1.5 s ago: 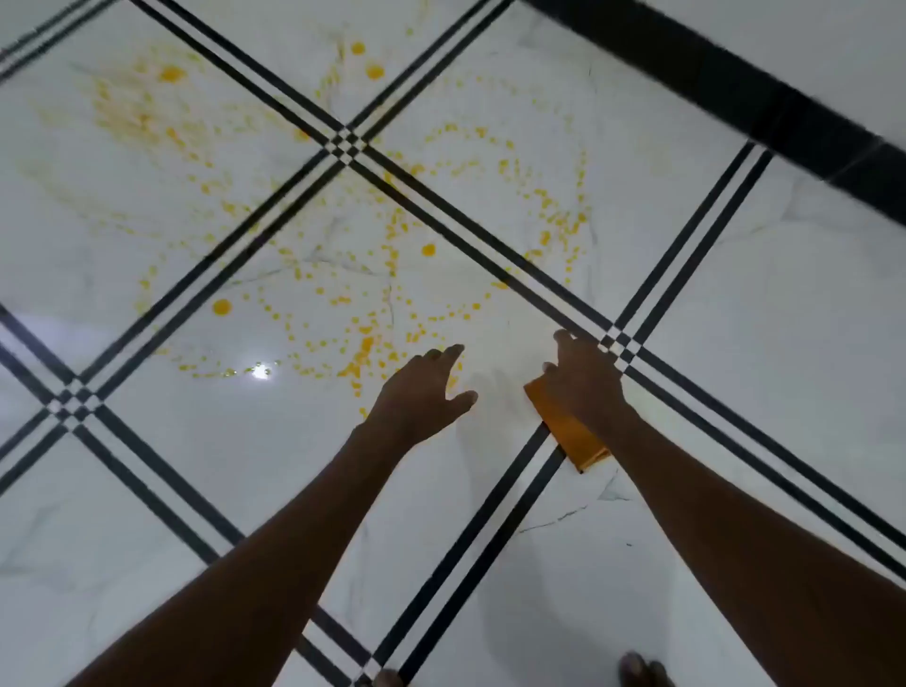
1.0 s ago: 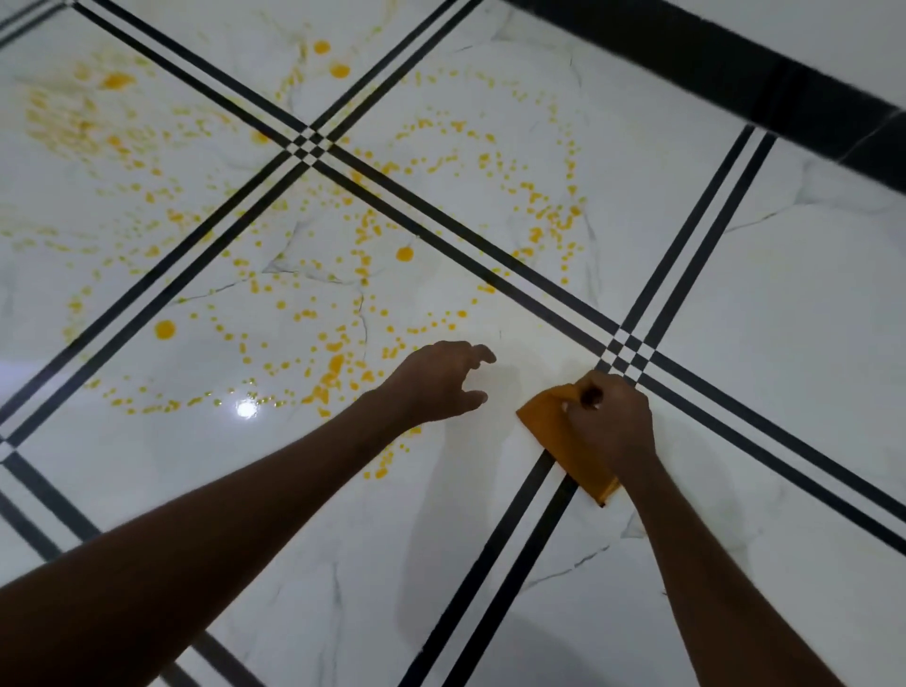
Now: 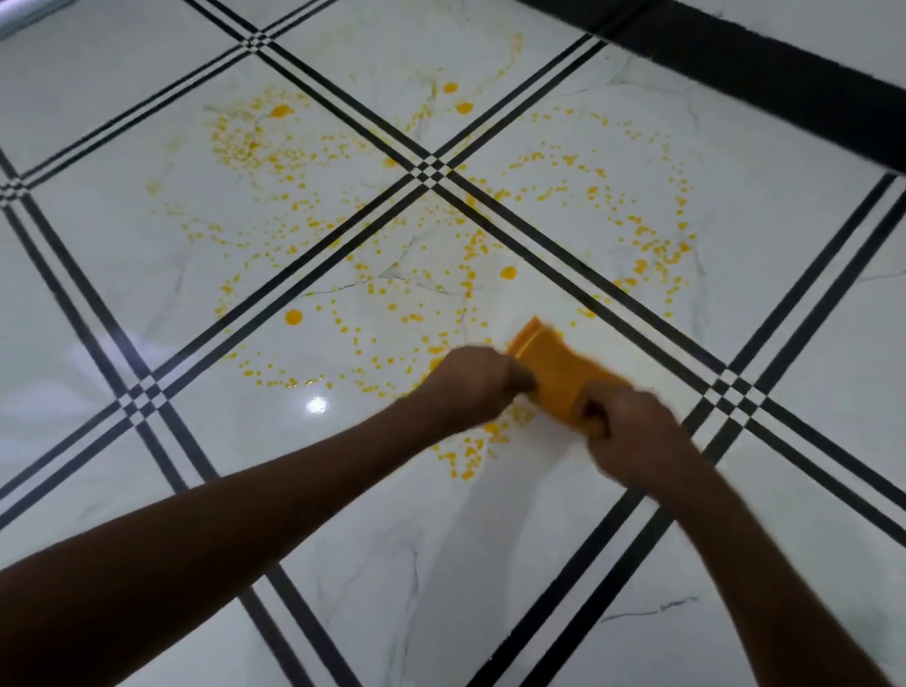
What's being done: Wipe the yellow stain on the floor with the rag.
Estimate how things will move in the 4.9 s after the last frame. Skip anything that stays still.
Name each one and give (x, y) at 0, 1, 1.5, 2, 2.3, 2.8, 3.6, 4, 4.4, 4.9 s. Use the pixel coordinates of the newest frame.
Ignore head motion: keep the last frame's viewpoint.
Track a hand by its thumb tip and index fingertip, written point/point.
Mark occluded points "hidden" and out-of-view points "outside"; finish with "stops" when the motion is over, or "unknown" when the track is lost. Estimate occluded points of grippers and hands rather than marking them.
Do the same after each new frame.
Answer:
orange rag: (563, 377) (509, 348) (478, 333) (454, 339) (389, 446) (494, 378) (524, 455) (509, 453) (468, 406) (355, 365)
left hand: (515, 387)/(530, 385) (309, 492)/(270, 413) (309, 492)/(270, 413) (303, 500)/(266, 417) (333, 478)/(300, 403) (414, 488)/(420, 374) (422, 484)/(423, 368) (411, 475)/(408, 371) (247, 473)/(199, 424) (238, 509)/(185, 442)
right hand: (601, 437)/(578, 422) (479, 365)/(489, 325) (452, 350)/(463, 310) (427, 353)/(439, 316) (368, 484)/(351, 433) (460, 398)/(463, 350) (471, 447)/(510, 404) (464, 450)/(491, 403) (430, 400)/(460, 359) (340, 378)/(349, 337)

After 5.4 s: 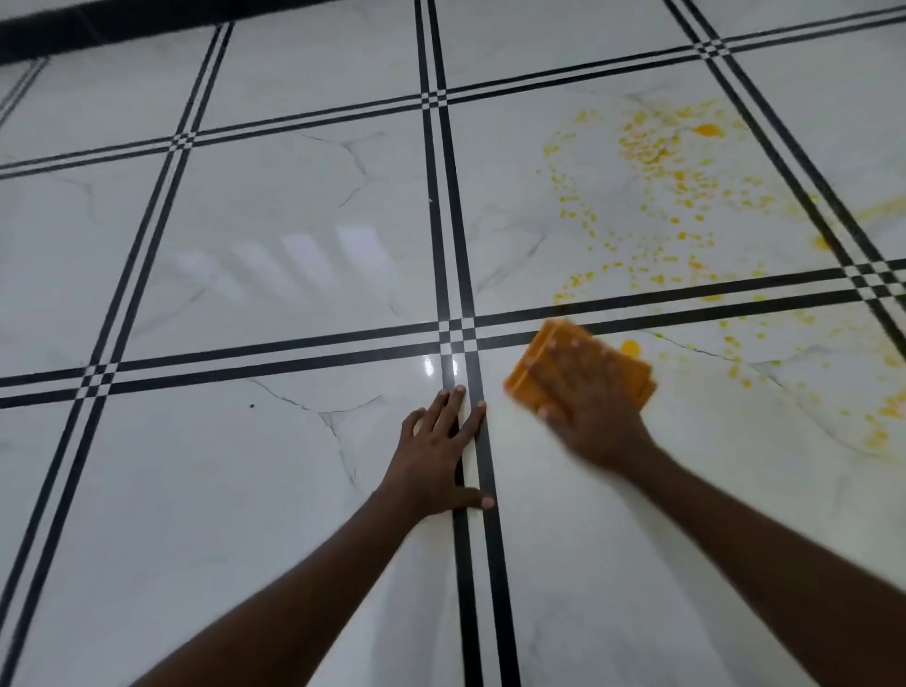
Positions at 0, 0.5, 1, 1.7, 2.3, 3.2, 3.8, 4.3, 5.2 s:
orange rag: (578, 375) (605, 319) (656, 351) (703, 415) (747, 302) (711, 383) (840, 372) (836, 326) (803, 335)
left hand: (495, 497)/(480, 399) (493, 497)/(481, 396) (496, 495)/(482, 393) (620, 411)/(602, 344) (625, 444)/(607, 342) (630, 438)/(606, 340) (665, 450)/(695, 333) (669, 439)/(701, 330) (668, 438)/(698, 331)
right hand: (547, 398)/(544, 357) (567, 333)/(574, 302) (611, 345)/(635, 311) (649, 431)/(661, 382) (711, 300)/(720, 282) (671, 398)/(679, 349) (799, 372)/(812, 346) (796, 325)/(815, 297) (751, 350)/(757, 308)

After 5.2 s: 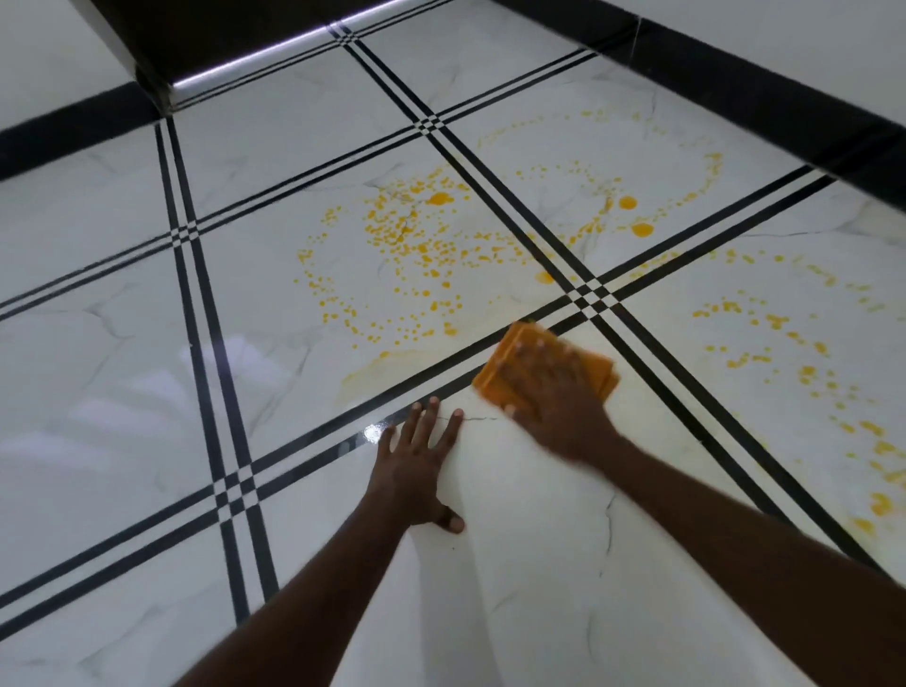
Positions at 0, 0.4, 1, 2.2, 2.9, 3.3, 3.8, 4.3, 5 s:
orange rag: (544, 374) (558, 434) (682, 417) (691, 609) (742, 513) (749, 507) (714, 517) outside (764, 443)
left hand: (463, 523)/(456, 406) (461, 526)/(451, 405) (471, 523)/(458, 403) (579, 550)/(572, 463) (594, 556)/(599, 474) (602, 536)/(596, 467) (595, 468)/(590, 439) (630, 517)/(627, 426) (619, 521)/(621, 402)
right hand: (509, 403)/(503, 360) (516, 464)/(515, 410) (638, 429)/(649, 386) (644, 648)/(647, 577) (800, 526)/(842, 501) (806, 511)/(817, 506) (704, 512)/(704, 484) (890, 487)/outside (723, 439)/(763, 400)

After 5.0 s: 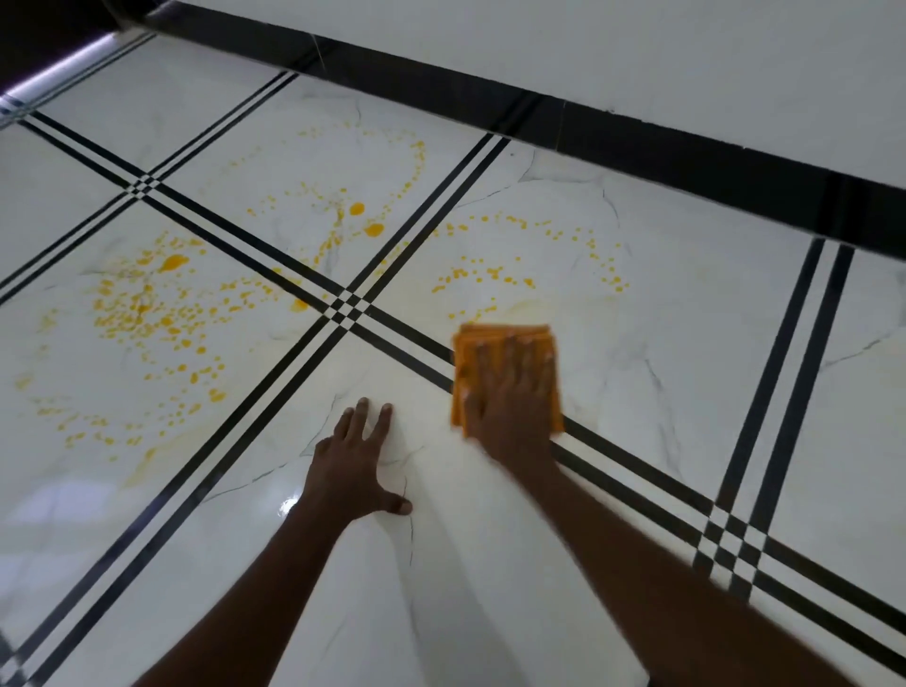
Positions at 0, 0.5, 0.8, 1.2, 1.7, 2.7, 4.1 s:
orange rag: (505, 380) (542, 356) (624, 465) (478, 384) (506, 322) (533, 219) (628, 288)
left hand: (414, 504)/(384, 398) (447, 491)/(418, 390) (410, 497)/(387, 385) (393, 491)/(387, 381) (442, 432)/(417, 329) (438, 427)/(417, 325) (446, 420)/(407, 330)
right hand: (476, 391)/(494, 345) (510, 362)/(533, 326) (587, 467)/(602, 421) (441, 396)/(449, 350) (475, 331)/(491, 299) (495, 220)/(514, 200) (593, 283)/(615, 263)

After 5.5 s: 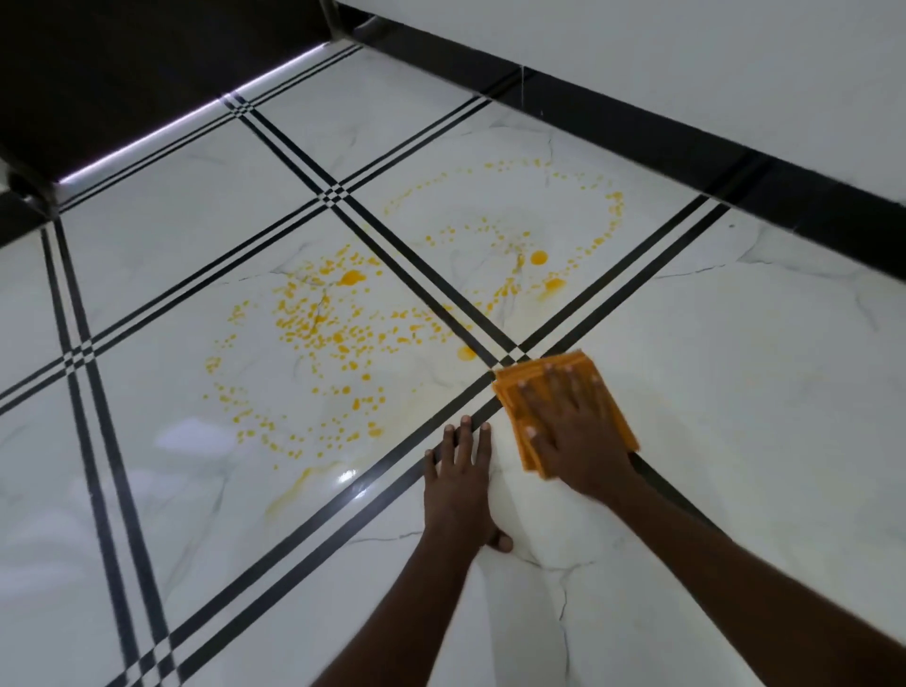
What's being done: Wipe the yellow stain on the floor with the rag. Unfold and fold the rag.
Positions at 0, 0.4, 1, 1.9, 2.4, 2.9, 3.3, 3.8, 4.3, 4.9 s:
orange rag: (563, 414) (499, 388) (533, 474) (605, 452) (569, 439) (460, 467) (417, 437) (452, 456) (455, 430) (355, 503)
left hand: (509, 536)/(480, 419) (473, 584)/(435, 459) (460, 577)/(432, 457) (442, 613)/(395, 521) (376, 625)/(370, 538) (302, 597)/(307, 546) (429, 470)/(407, 462) (401, 438)/(394, 438) (393, 456)/(396, 374) (308, 429)/(285, 421)
right hand: (535, 421)/(535, 378) (472, 391)/(482, 355) (497, 484)/(499, 431) (562, 454)/(577, 407) (527, 454)/(547, 407) (440, 446)/(408, 411) (441, 385)/(412, 367) (469, 386)/(446, 369) (400, 302)/(360, 261) (412, 467)/(419, 445)

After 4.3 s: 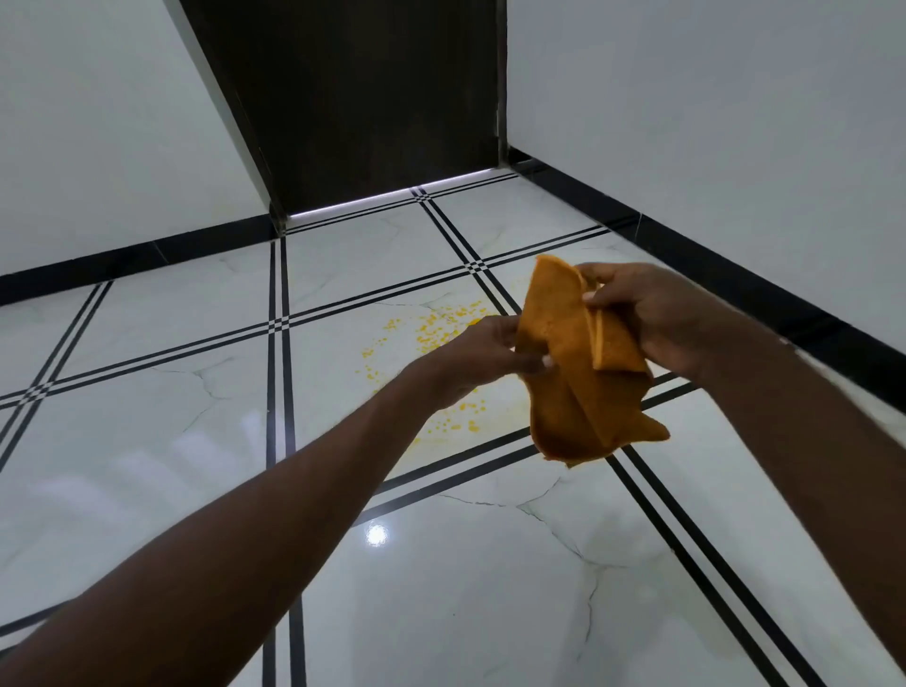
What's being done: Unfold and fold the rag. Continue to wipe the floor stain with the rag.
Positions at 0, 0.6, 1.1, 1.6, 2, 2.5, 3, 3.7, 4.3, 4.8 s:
orange rag: (583, 365) (499, 414) (503, 404) (460, 406) (426, 398) (430, 430) (451, 376) (432, 443) (381, 397) (381, 379)
left hand: (553, 366)/(554, 340) (493, 362)/(471, 362) (464, 380)/(461, 365) (419, 381)/(416, 371) (387, 416)/(388, 405) (342, 449)/(315, 413) (334, 444)/(316, 413) (360, 417)/(340, 396) (333, 403)/(310, 384) (332, 404)/(309, 384)
right hand: (583, 295)/(563, 279) (543, 397)/(542, 396) (541, 369)/(546, 358) (497, 375)/(499, 366) (459, 421)/(462, 417) (418, 449)/(427, 421) (433, 389)/(447, 365) (409, 465)/(427, 429) (370, 414)/(363, 390) (374, 399)/(364, 372)

